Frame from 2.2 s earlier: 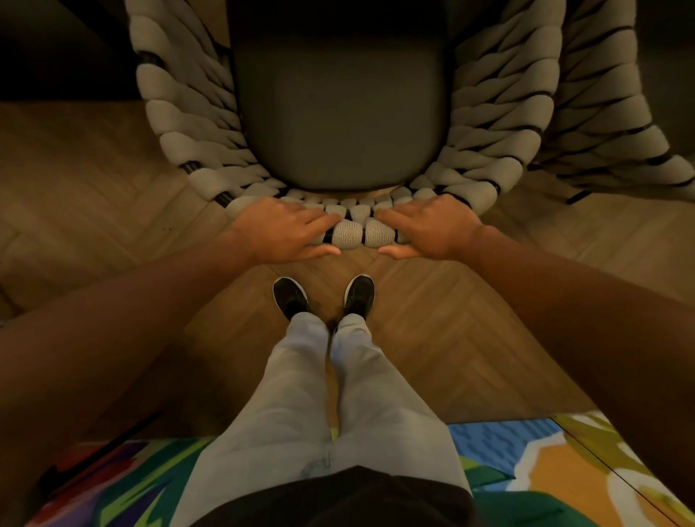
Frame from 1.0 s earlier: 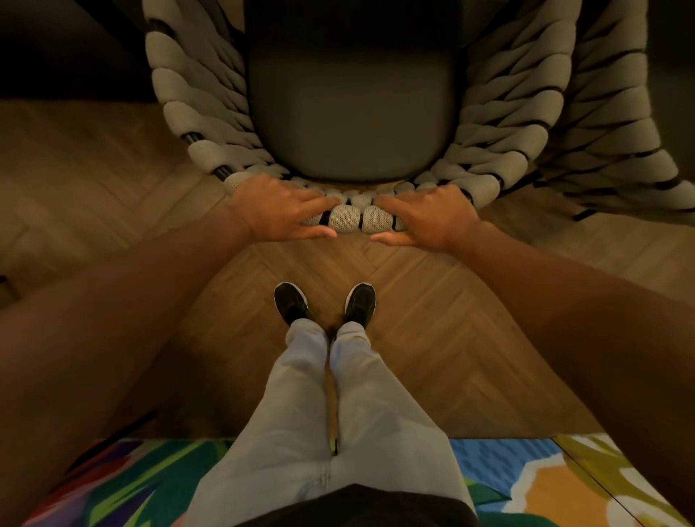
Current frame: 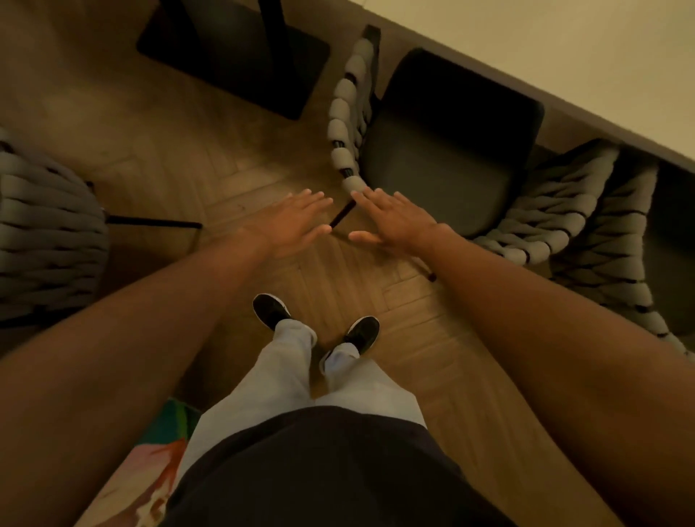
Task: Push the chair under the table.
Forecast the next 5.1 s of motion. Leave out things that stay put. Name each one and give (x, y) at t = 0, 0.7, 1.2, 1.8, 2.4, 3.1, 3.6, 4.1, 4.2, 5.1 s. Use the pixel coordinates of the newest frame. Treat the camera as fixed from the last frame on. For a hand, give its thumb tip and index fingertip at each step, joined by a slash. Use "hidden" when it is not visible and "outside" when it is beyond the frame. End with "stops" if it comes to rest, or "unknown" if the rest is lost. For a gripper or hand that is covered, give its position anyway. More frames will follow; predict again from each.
woven rope chair with grey seat: (49, 234) (49, 234) (49, 234) (42, 267) (62, 263) (109, 236) (135, 225) (154, 237) (156, 243) (169, 264)
left hand: (329, 226)/(330, 197) (106, 217)/(100, 195) (8, 204)/outside (5, 153)/outside (34, 155)/(17, 164) (119, 195)/(106, 197) (170, 233)/(153, 228) (181, 323)/(167, 304) (177, 345)/(166, 324) (211, 313)/(191, 298)
right hand: (352, 233)/(356, 190) (155, 201)/(150, 163) (41, 174)/(15, 147) outside outside/(11, 138) (110, 164)/(108, 161) (173, 202)/(163, 188) (191, 294)/(195, 263) (191, 318)/(200, 281) (216, 269)/(200, 267)

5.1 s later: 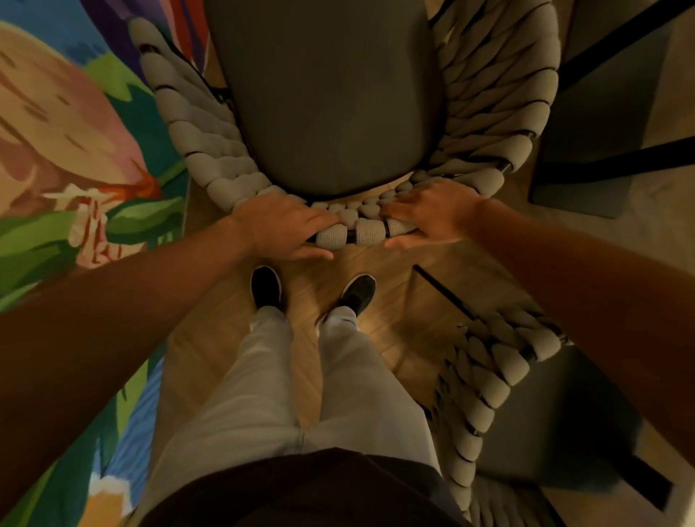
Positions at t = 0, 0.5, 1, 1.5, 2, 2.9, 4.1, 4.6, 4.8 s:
woven rope chair with grey seat: (342, 109) (346, 42) outside outside outside (443, 8) outside outside outside
left hand: (332, 252)/(340, 210) (328, 188)/(348, 145) (339, 86)/(361, 51) (358, 37)/(381, 8) (294, 90)/(333, 72) (310, 90)/(342, 75) outside outside outside
right hand: (387, 243)/(378, 208) (387, 184)/(381, 148) (399, 95)/(400, 70) (415, 57)/(421, 36) (342, 125)/(370, 118) (341, 140)/(369, 140) (384, 4)/(412, 41) outside/(432, 33) outside/(460, 49)

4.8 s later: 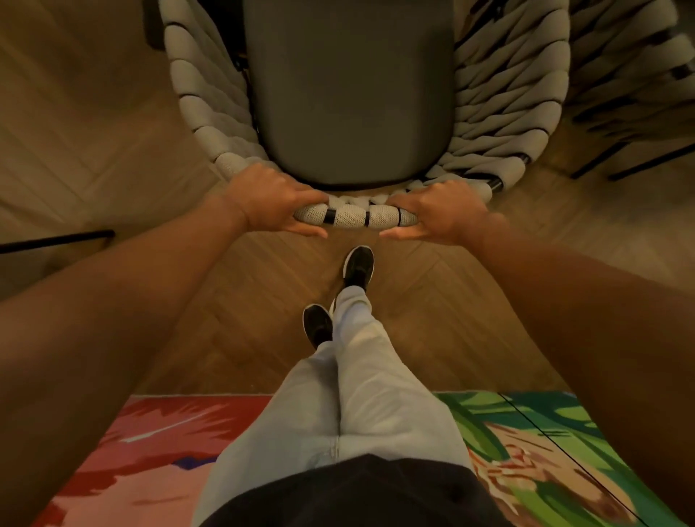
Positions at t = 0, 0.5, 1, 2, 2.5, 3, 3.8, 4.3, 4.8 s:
woven rope chair with grey seat: (356, 100) (373, 57) (366, 30) (341, 1) outside outside outside outside outside
left hand: (325, 231)/(326, 193) (342, 198)/(339, 165) (263, 70)/(247, 42) outside outside outside (512, 97)/(491, 76) (532, 137)/(515, 98) (552, 83)/(543, 38)
right hand: (384, 233)/(386, 200) (403, 195)/(406, 175) (324, 178)/(323, 131) (249, 135)/(255, 78) (225, 74)/(238, 19) (226, 75)/(240, 40) (559, 45)/(584, 11) (553, 39)/(599, 5) outside

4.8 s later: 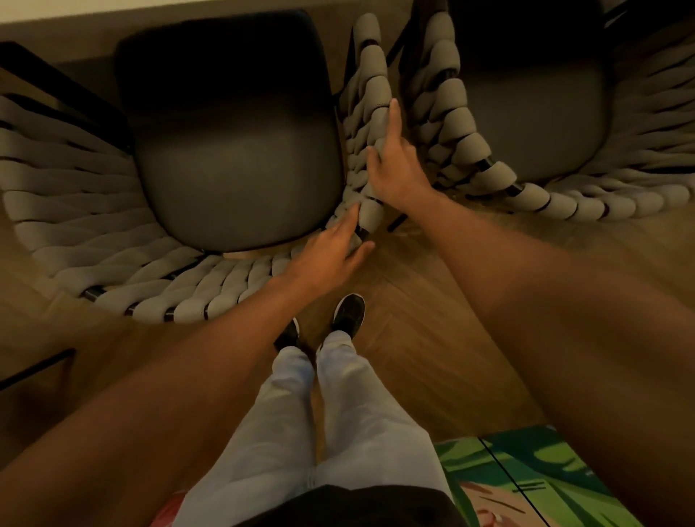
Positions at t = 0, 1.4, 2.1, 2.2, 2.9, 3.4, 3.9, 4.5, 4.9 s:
woven rope chair with grey seat: (228, 161) (237, 171) (244, 143) (245, 142) (239, 114) stops
left hand: (373, 243)/(360, 198) (219, 314)/(223, 276) (198, 267)/(206, 232) (199, 268)/(204, 231) (196, 278)/(191, 239) (82, 330)/(65, 293) outside outside outside
right hand: (369, 145)/(400, 97) (263, 307)/(266, 269) (243, 260)/(255, 229) (244, 261)/(256, 230) (239, 276)/(238, 232) (106, 314)/(87, 262) outside outside outside

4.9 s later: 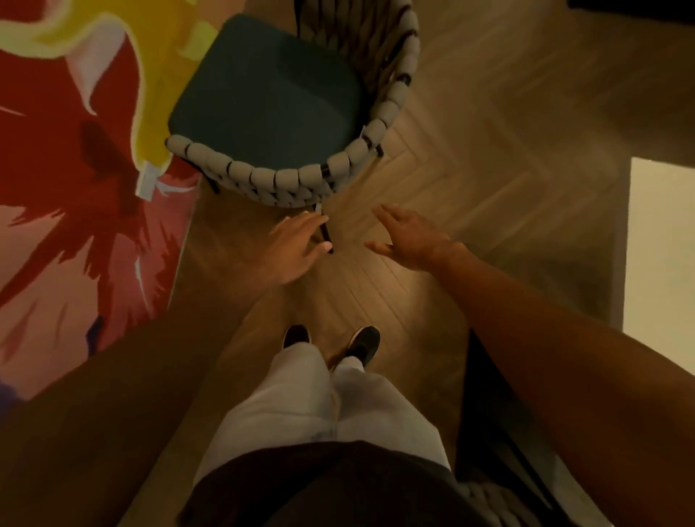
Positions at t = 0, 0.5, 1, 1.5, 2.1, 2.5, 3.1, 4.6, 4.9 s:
woven rope chair with teal seat: (288, 103) (288, 103) (290, 116) (295, 122) (314, 151) (331, 168) (366, 212) (359, 308) (353, 312)
left hand: (328, 241)/(324, 215) (351, 169)/(339, 143) (366, 163)/(349, 142) (369, 166)/(347, 149) (351, 238)/(338, 217) (343, 274)/(335, 246) (328, 333)/(334, 298) (196, 370)/(241, 349) (208, 412)/(253, 381)
right hand: (368, 241)/(377, 203) (378, 153)/(371, 115) (386, 141)/(359, 124) (387, 149)/(372, 134) (374, 227)/(369, 207) (366, 266)/(370, 245) (355, 334)/(373, 309) (223, 406)/(255, 380) (233, 439)/(277, 406)

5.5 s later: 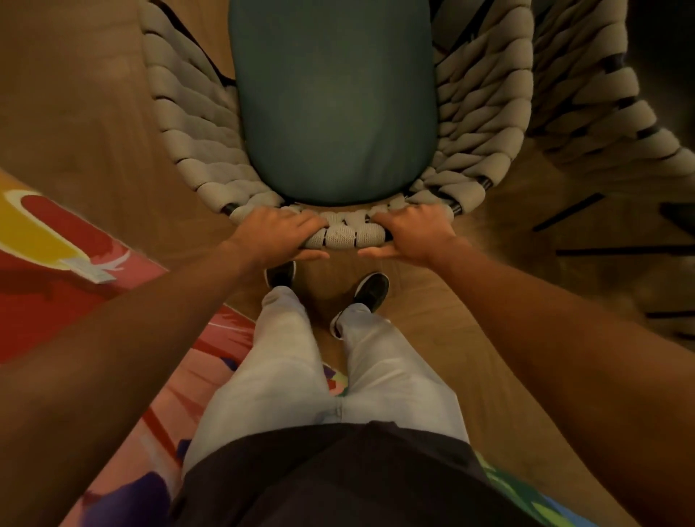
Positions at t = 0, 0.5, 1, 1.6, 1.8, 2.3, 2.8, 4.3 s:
woven rope chair with teal seat: (337, 114) (326, 95) (358, 31) outside outside outside outside outside
left hand: (325, 253)/(321, 216) (301, 240)/(312, 207) (289, 151)/(312, 128) (268, 71)/(299, 56) (246, 55)/(279, 41) outside outside (324, 47)/(360, 24)
right hand: (359, 254)/(373, 222) (336, 246)/(358, 212) (317, 165)/(348, 153) (295, 82)/(336, 94) (274, 72)/(319, 77) (263, 2)/(312, 34) outside/(310, 27) (411, 25)/(460, 13)

